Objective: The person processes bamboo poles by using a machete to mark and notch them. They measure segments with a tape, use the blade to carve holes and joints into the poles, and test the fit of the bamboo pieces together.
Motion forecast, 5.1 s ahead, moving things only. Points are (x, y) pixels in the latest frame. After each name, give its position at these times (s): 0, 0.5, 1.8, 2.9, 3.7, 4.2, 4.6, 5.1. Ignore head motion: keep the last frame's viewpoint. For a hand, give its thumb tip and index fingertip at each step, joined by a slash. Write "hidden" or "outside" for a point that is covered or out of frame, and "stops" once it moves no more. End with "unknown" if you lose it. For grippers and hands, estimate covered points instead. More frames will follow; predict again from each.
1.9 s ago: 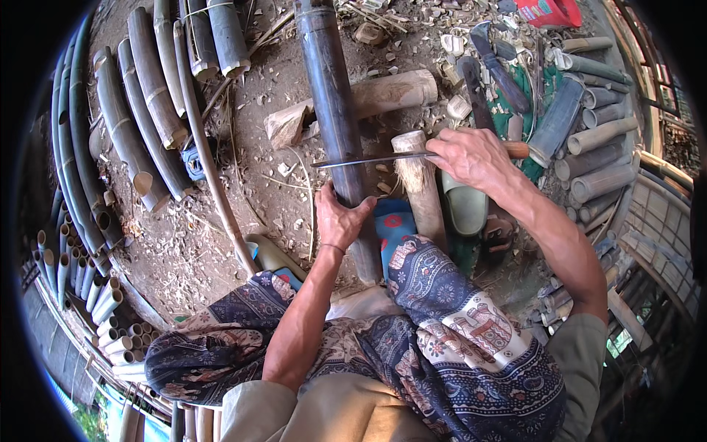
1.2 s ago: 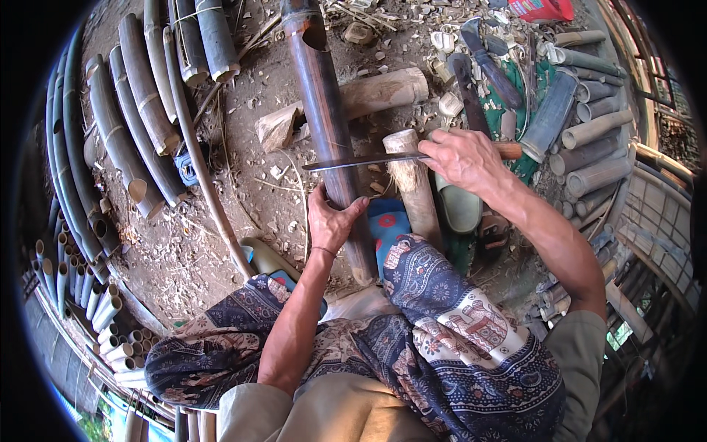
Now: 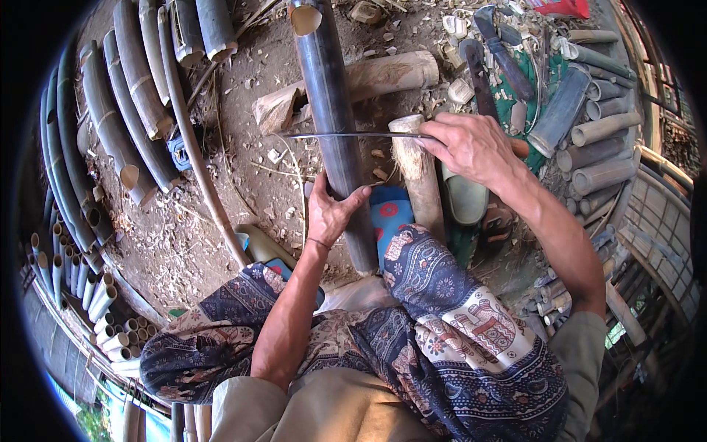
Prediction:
machete with wooden handle: (409, 135) (407, 141) (412, 141) (411, 145) (411, 144) (412, 141) (429, 138) (497, 86)
left hand: (370, 189)/(344, 170) (373, 195)/(333, 181) (363, 194)/(325, 173) (365, 199)/(338, 179) (366, 200)/(331, 182) (368, 199)/(330, 184) (362, 203)/(347, 180) (344, 196)/(310, 180)
right hand: (424, 142)/(430, 133) (417, 147)/(425, 140) (428, 146)/(425, 133) (433, 152)/(429, 137) (433, 150)/(427, 134) (432, 147)/(428, 133) (452, 143)/(449, 131) (502, 128)/(515, 92)

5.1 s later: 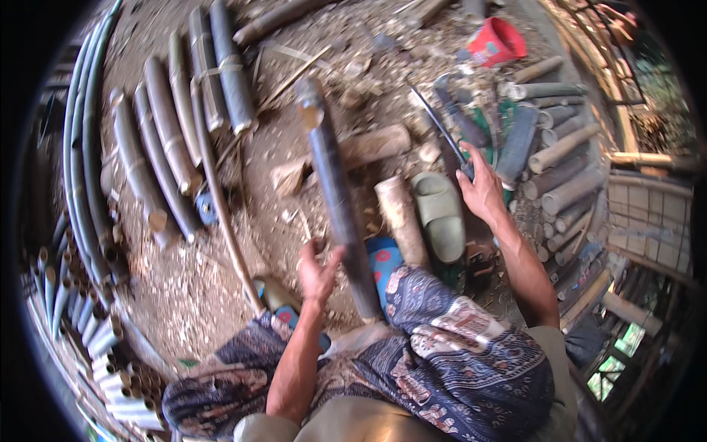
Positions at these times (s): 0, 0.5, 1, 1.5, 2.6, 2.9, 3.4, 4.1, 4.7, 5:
dark bamboo tube with round hole: (335, 193) (323, 192) (336, 201) (338, 210) stops
machete with wooden handle: (451, 141) (539, 72) (443, 132) (403, 162) (403, 158) (405, 158) (445, 155) (401, 192) (478, 180) (467, 203)
long thin bamboo pole: (215, 199) (215, 199) (215, 199) (235, 226) (207, 169) (218, 184) (237, 356) (253, 346) (199, 174) (186, 143)
left hand: (342, 251)/(313, 240) (349, 261)/(337, 244) (363, 255)/(341, 245) (239, 237)/(249, 230) (250, 209)/(232, 182) (281, 236)/(275, 225) (259, 310)/(247, 305) (289, 315)/(266, 309) (211, 156)/(214, 168) (215, 147)/(188, 145)
right hand: (461, 174)/(466, 142) (531, 66)/(525, 57) (452, 167)/(458, 141) (408, 195)/(416, 166) (421, 187)/(429, 161) (418, 189)/(426, 167) (447, 206)/(444, 182) (422, 199)/(427, 193) (491, 204)/(492, 186) (478, 242)/(485, 217)

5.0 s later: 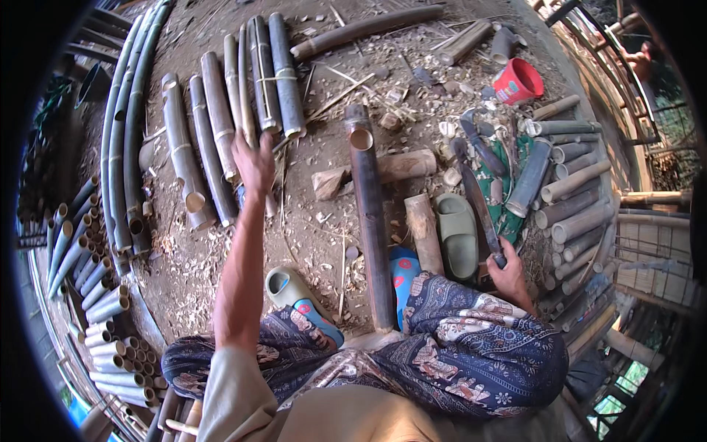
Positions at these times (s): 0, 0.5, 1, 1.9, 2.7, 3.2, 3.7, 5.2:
dark bamboo tube with round hole: (370, 215) (365, 196) (380, 171) (364, 169) stops
machete with wooden handle: (486, 223) (471, 212) (452, 199) (303, 185) (303, 191) (309, 189) (308, 191) (313, 223)
long thin bamboo pole: (250, 127) (270, 131) stops
thick pale wooden club: (424, 235) (424, 235) (424, 235) (497, 175) (402, 141) (454, 129) (394, 153) (415, 155)
left hand: (274, 137)/(247, 131) (379, 206)/(363, 207) (407, 204)/(382, 194) (300, 192)/(275, 195) (300, 197)/(272, 202) (299, 197)/(282, 198) (302, 200)/(280, 204) (292, 231)/(286, 226)
right hand: (494, 259)/(501, 237) (491, 289)/(506, 271) (437, 248)/(465, 213) (488, 241)/(495, 200) (428, 196)/(433, 135) (430, 181)/(435, 127) (435, 198)/(433, 144) (446, 203)/(445, 148)

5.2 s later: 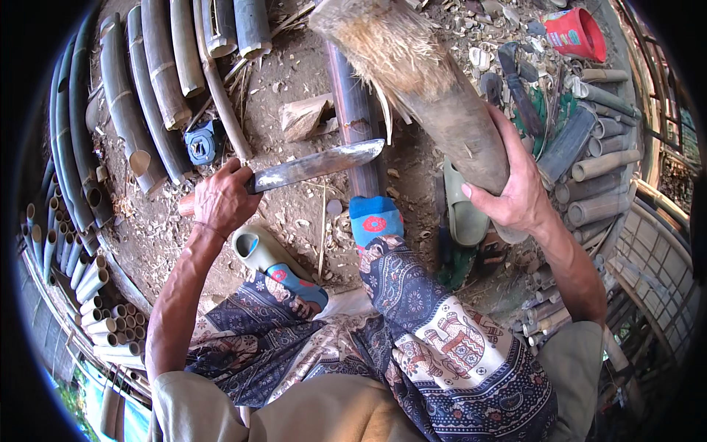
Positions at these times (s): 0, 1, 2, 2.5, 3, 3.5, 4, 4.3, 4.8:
machete with wooden handle: (282, 175) (280, 165) (266, 156) (211, 86) (190, 57) (200, 63) stops
thick pale wooden club: (436, 99) (405, 182) (438, 202) (409, 193) stops
curved carving knife with dark handle: (520, 92) (520, 92) (520, 92) (520, 92) (541, 89) (426, 149) (419, 144) (417, 125) (399, 72)
left hand: (255, 189)/(246, 182) (252, 177)/(243, 174) (258, 154)/(256, 150) (227, 109)/(198, 107) (229, 94)/(207, 87) (443, 179)/(419, 161) (443, 174)/(408, 152) (443, 158)/(410, 138) (438, 225)/(432, 205)
right hand: (472, 184)/(488, 102) (445, 191)/(422, 158) (476, 216)/(475, 174) (464, 185)/(484, 162) (534, 96)/(532, 80) (418, 153)/(418, 162) (414, 151)/(415, 159) (407, 129)/(412, 132) (365, 108)/(384, 105)

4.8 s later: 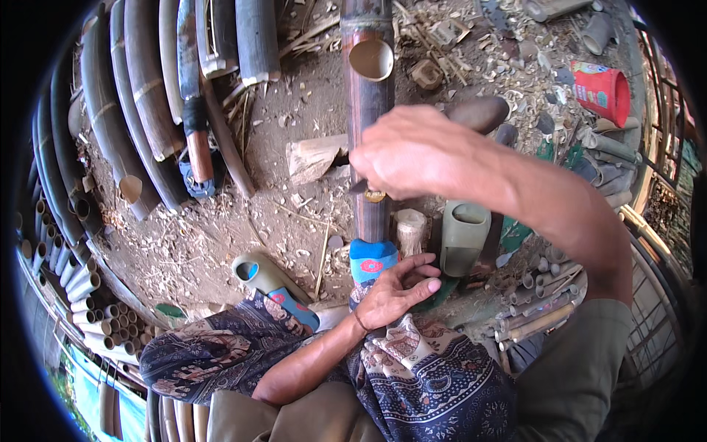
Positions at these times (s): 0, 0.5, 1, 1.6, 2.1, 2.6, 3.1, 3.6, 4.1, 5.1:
curved carving knife with dark handle: (425, 144) (440, 237) (438, 231) (380, 243) (423, 216) (427, 198) (426, 149) (372, 263) (329, 244) (344, 259)
left hand: (434, 284)/(429, 255) (402, 236)/(426, 228) (401, 221)/(413, 202) (391, 235)/(380, 220) (436, 268)/(407, 218) (449, 247)/(420, 193) (435, 293)/(418, 248) (357, 296)/(346, 260) (310, 267)/(299, 247) (313, 277)/(307, 270)
right hand: (384, 177)/(403, 175) (430, 256)/(421, 210) (427, 252)/(423, 215) (380, 250)/(387, 221) (419, 215)/(412, 224) (416, 196)/(425, 200) (381, 180)/(396, 169) (377, 245)/(368, 250) (352, 221)/(336, 226) (365, 234)/(346, 240)

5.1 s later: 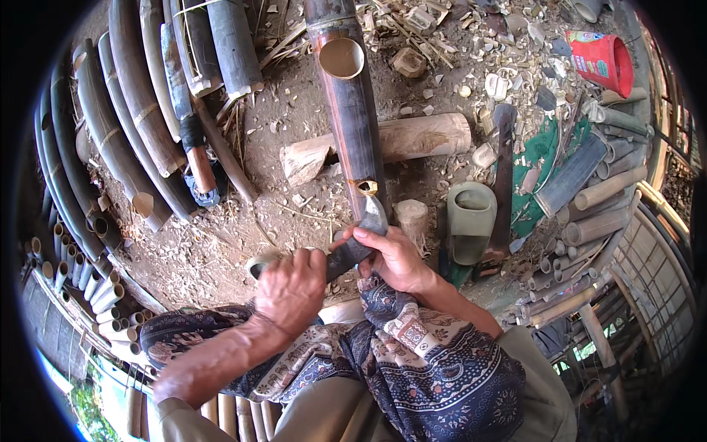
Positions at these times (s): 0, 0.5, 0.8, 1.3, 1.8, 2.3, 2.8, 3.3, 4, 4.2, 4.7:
curved carving knife with dark handle: (346, 254) (367, 249) (322, 235) (308, 210) (363, 251) (348, 247) (308, 208) (440, 222) (426, 196) (427, 168) (413, 232)
left hand: (316, 273)/(310, 267) (366, 273)/(352, 261) (303, 248)/(296, 236) (307, 230)/(296, 231) (350, 275)/(342, 260) (351, 261)/(338, 256) (322, 221)/(318, 226) (420, 293)/(386, 257) (384, 195)/(398, 210) (365, 187)/(407, 178) (393, 213)/(406, 212)
right hand: (363, 229)/(346, 235) (361, 231)/(360, 238) (345, 211)/(335, 210) (369, 206)/(346, 203) (370, 225)/(361, 232) (346, 227)/(346, 237) (375, 199)/(357, 193) (429, 238)/(416, 212) (417, 216)/(406, 205) (415, 211)/(418, 203) (407, 243)/(409, 214)

